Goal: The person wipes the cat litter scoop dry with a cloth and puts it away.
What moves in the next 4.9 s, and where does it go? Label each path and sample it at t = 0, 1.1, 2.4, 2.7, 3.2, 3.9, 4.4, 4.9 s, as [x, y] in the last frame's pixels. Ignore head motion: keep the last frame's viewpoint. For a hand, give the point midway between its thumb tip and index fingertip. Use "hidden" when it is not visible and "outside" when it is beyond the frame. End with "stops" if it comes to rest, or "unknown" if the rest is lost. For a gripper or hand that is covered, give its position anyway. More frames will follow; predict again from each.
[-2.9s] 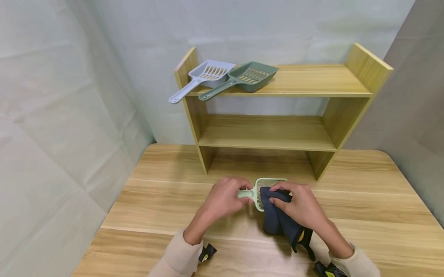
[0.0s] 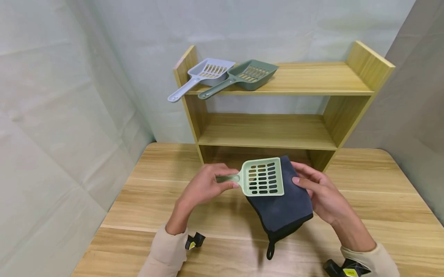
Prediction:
light green litter scoop: [255, 178] [256, 177] [257, 175] [257, 173] [252, 176] [252, 175] [254, 174] [249, 189]
dark blue cloth: [282, 202] [279, 207] [279, 201] [272, 203] [278, 198] [274, 201] [267, 205] [284, 195]
left hand: [232, 181] [233, 181] [235, 182] [236, 182] [230, 185] [231, 184] [233, 184] [227, 192]
right hand: [283, 173] [278, 175] [279, 174] [275, 174] [280, 173] [278, 176] [272, 180] [280, 174]

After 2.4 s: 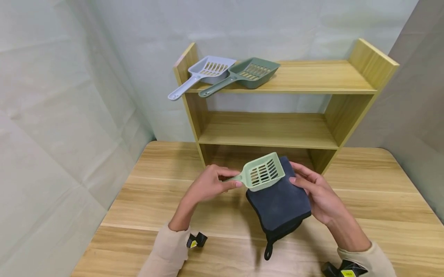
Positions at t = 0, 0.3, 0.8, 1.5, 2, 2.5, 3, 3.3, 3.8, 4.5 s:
light green litter scoop: [257, 174] [258, 172] [253, 175] [252, 174] [255, 173] [249, 189] [257, 205] [250, 199] [259, 207] [259, 163]
dark blue cloth: [280, 201] [272, 202] [279, 198] [275, 201] [267, 205] [285, 194] [287, 212] [289, 208] [286, 212] [275, 199]
left hand: [235, 181] [237, 181] [231, 184] [231, 183] [234, 183] [227, 191] [234, 202] [227, 198] [235, 203] [239, 173]
right hand: [280, 173] [276, 174] [281, 172] [279, 176] [273, 179] [280, 173] [272, 184] [278, 182] [271, 185] [282, 176]

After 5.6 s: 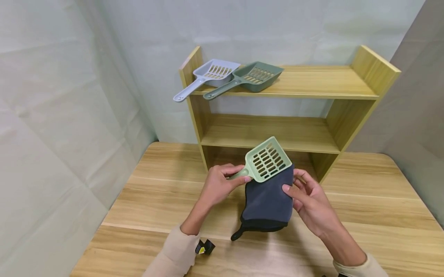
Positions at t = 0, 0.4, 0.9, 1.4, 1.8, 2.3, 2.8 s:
light green litter scoop: [262, 163] [259, 163] [259, 164] [258, 161] [253, 154] [260, 152] [278, 134]
dark blue cloth: [268, 199] [268, 203] [268, 200] [266, 213] [274, 210] [279, 211] [279, 213]
left hand: [241, 173] [239, 173] [238, 173] [238, 171] [229, 170] [234, 158] [248, 142]
right hand: [278, 182] [276, 183] [277, 182] [264, 190] [276, 186] [283, 190] [283, 191]

